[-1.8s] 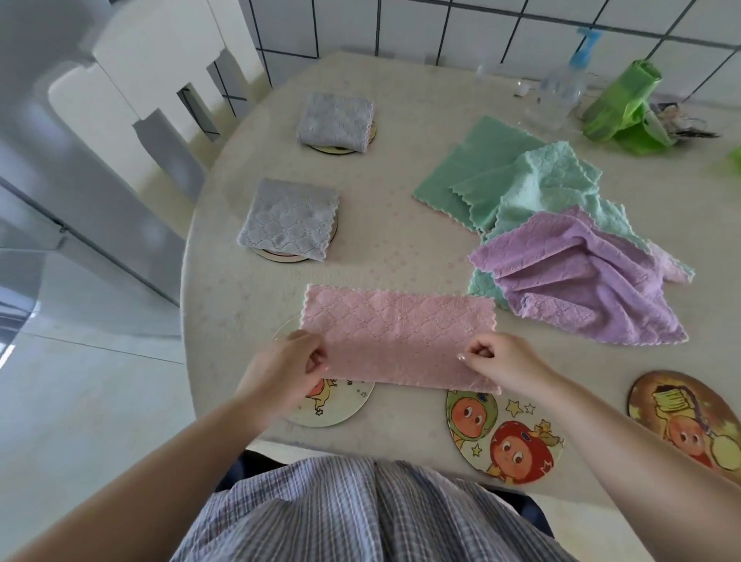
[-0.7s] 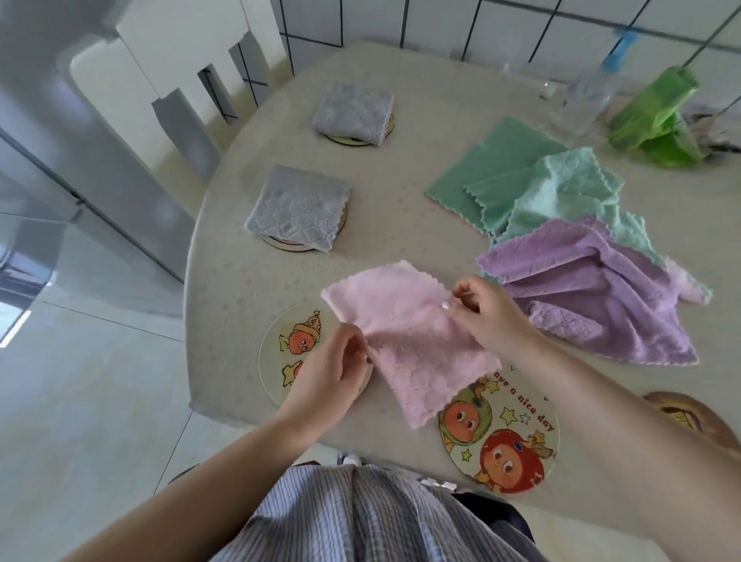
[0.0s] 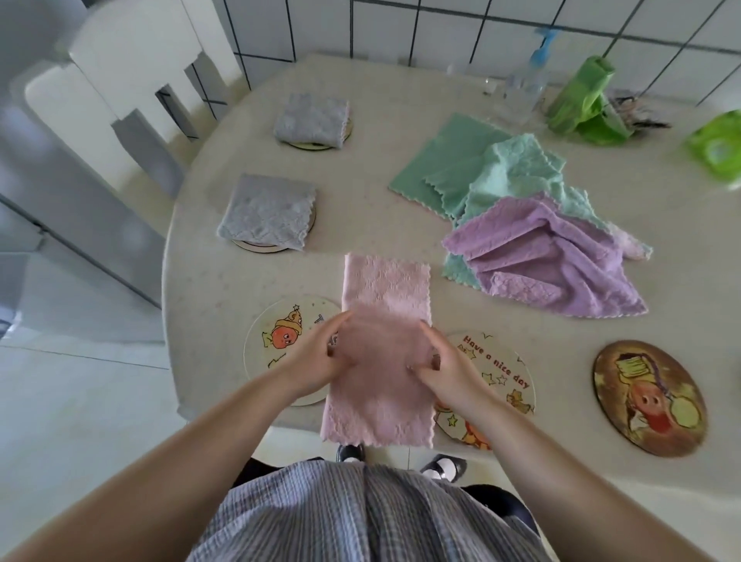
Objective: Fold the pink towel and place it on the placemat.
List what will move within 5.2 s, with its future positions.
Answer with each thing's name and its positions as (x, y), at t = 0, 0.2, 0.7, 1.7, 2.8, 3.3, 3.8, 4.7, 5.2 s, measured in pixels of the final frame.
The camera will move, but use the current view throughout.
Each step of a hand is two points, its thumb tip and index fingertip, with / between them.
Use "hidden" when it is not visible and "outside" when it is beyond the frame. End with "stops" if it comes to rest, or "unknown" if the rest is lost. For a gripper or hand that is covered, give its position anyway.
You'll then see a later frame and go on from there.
pink and mint green towel: (383, 349) (384, 352) (383, 368) (393, 317) (394, 308) (394, 315) (389, 314) (303, 344) (307, 345)
left hand: (350, 355)/(353, 308) (340, 360)/(353, 327) (335, 385)/(354, 370) (359, 305)/(365, 276) (389, 322)/(384, 298) (374, 319)/(370, 270) (344, 307)/(351, 283) (248, 349)/(254, 330) (285, 381)/(285, 339)
right hand: (407, 367)/(415, 315) (418, 371)/(412, 333) (430, 406)/(409, 388) (421, 328)/(428, 293) (401, 320)/(405, 288) (414, 320)/(428, 278) (417, 313)/(419, 307) (336, 346)/(343, 344) (330, 377)/(323, 337)

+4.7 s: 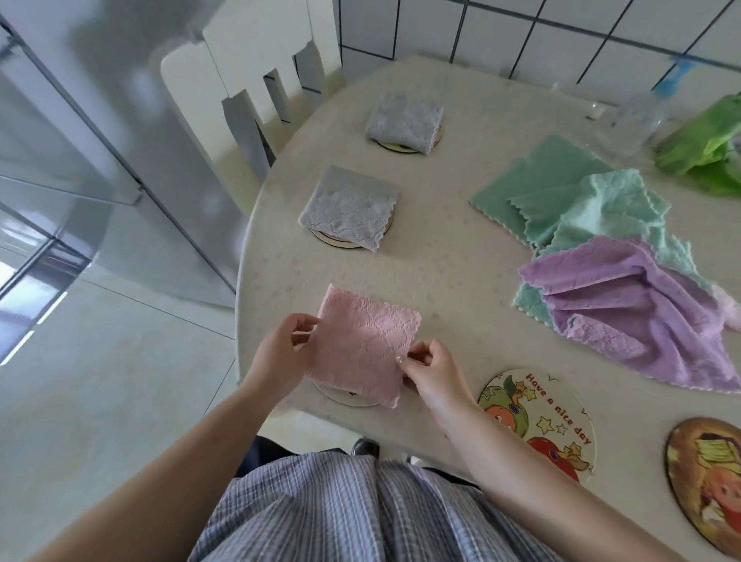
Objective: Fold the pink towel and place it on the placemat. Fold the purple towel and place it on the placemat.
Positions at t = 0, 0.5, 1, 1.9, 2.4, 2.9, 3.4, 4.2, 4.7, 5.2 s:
pink and mint green towel: (362, 344) (365, 346) (346, 335) (346, 335) (346, 335) (346, 335) (346, 335) (346, 335) (346, 335) hidden
purple and grey towel: (631, 308) (631, 308) (631, 308) (631, 308) (647, 299) (736, 281) outside outside outside outside
left hand: (312, 339)/(321, 322) (343, 379)/(347, 336) (410, 323)/(420, 311) (636, 392)/(642, 374) (657, 355)/(660, 345) (714, 269)/outside outside outside outside outside
right hand: (397, 355)/(405, 355) (385, 384)/(384, 343) (470, 347)/(469, 332) (718, 412)/(691, 388) outside outside outside outside outside outside

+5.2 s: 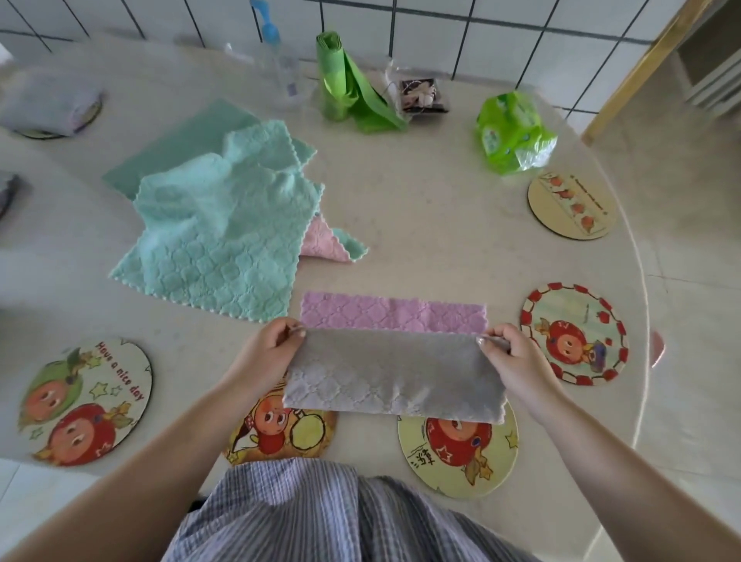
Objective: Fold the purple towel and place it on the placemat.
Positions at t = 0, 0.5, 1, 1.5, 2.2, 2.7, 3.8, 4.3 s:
purple and grey towel: (394, 358) (394, 346) (395, 340) (396, 342) (395, 344) (399, 334) (414, 394) (412, 394)
left hand: (303, 327)/(309, 334) (314, 290)/(314, 298) (342, 315)/(342, 305) (346, 373)/(340, 372) (392, 379)/(395, 376) (371, 362)/(376, 363) (362, 402)/(373, 378) (363, 409)/(372, 398)
right hand: (478, 335)/(477, 344) (472, 300)/(471, 304) (448, 328)/(450, 319) (434, 382)/(444, 385) (401, 296)/(396, 295) (422, 284)/(428, 287) (464, 409)/(448, 388) (465, 425)/(445, 407)

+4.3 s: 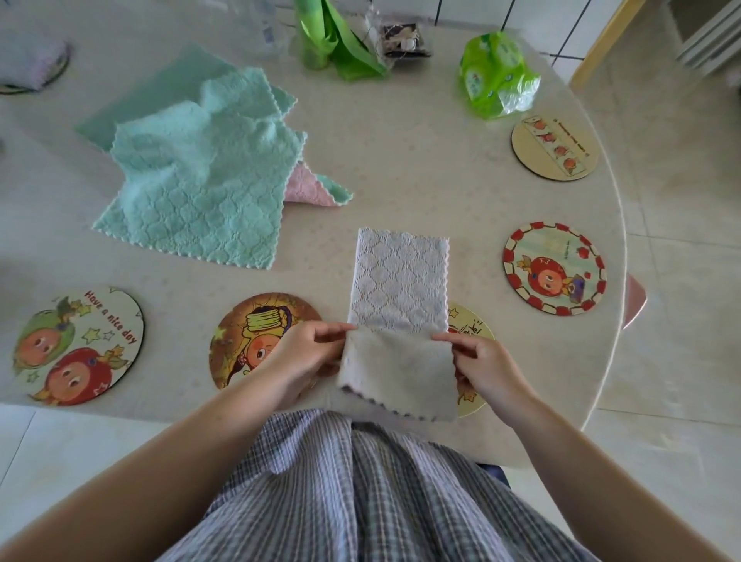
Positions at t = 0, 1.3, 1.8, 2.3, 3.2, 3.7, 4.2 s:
purple and grey towel: (398, 327) (403, 272) (404, 272) (402, 273) (174, 299) (69, 337) (67, 337)
left hand: (351, 341)/(360, 331) (364, 275)/(353, 294) (399, 282)/(391, 244) (361, 269)/(344, 235) (125, 303)/(124, 289) (21, 341)/(20, 315) (29, 347)/(39, 328)
right hand: (449, 353)/(430, 337) (436, 285)/(443, 307) (409, 283)/(416, 254) (444, 280)/(458, 259) (216, 305)/(199, 299) (103, 358)/(100, 329) (92, 359)/(97, 343)

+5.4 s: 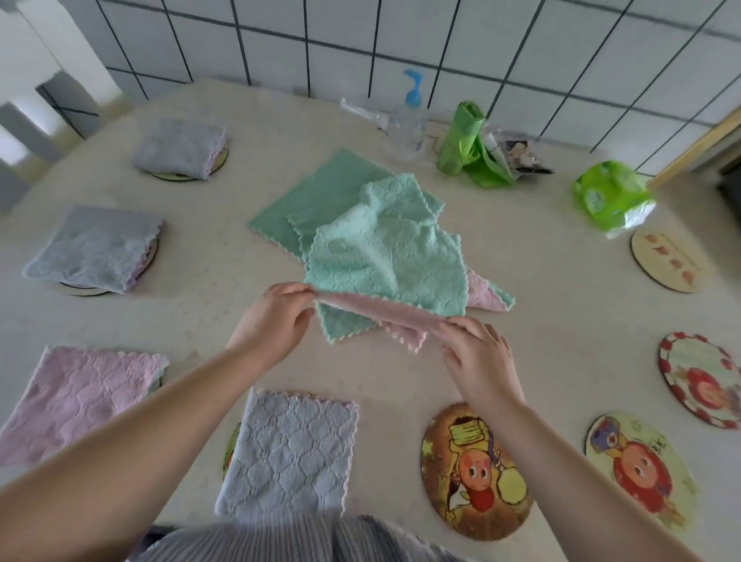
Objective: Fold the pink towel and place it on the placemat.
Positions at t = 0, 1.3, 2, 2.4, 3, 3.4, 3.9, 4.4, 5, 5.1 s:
pink and mint green towel: (384, 257) (688, 253) (590, 412) (573, 435) (558, 418) (560, 418) (558, 415) (555, 412) stops
left hand: (310, 304)/(320, 293) (738, 211)/outside (548, 441)/(540, 445) (525, 422)/(519, 419) (504, 366)/(489, 343) (508, 370)/(503, 355) (503, 386)/(504, 356) (497, 387)/(497, 353) (581, 455)/(562, 415) (566, 456)/(555, 415)
right hand: (448, 346)/(440, 318) outside (726, 446)/(733, 455) (695, 443)/(693, 443) (663, 382)/(655, 371) (662, 379)/(659, 369) (661, 410)/(648, 381) (659, 407)/(648, 376) (600, 449)/(586, 410) (616, 450)/(604, 408)

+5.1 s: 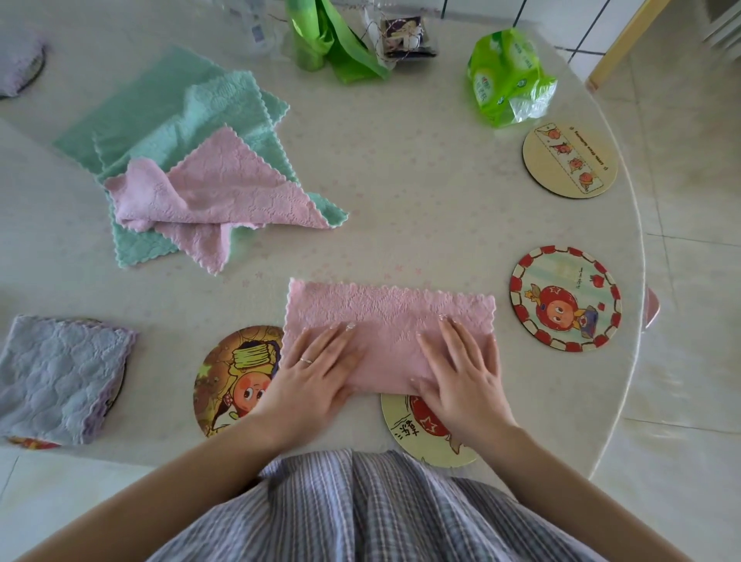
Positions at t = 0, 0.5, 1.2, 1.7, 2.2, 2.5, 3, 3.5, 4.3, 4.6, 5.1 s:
pink and mint green towel: (389, 336) (385, 337) (384, 337) (398, 364) (400, 392) (400, 394) (400, 382) (405, 325) stops
left hand: (353, 382)/(358, 342) (377, 407)/(389, 388) (381, 380)/(384, 385) (352, 371)/(361, 349) (368, 396)/(366, 345) (353, 423)/(368, 407) (350, 399)/(368, 391) (368, 318)/(349, 340) (377, 342)/(369, 301) (369, 345)/(365, 298) (402, 350)/(384, 289)
right hand: (413, 377)/(424, 334) (418, 310)/(408, 292) (403, 288)/(408, 290) (436, 349)/(425, 335) (437, 414)/(433, 361) (450, 420)/(430, 413) (458, 411)/(438, 398) (450, 332)/(451, 358) (434, 341)/(440, 297) (440, 329)/(443, 283) (410, 343)/(420, 292)

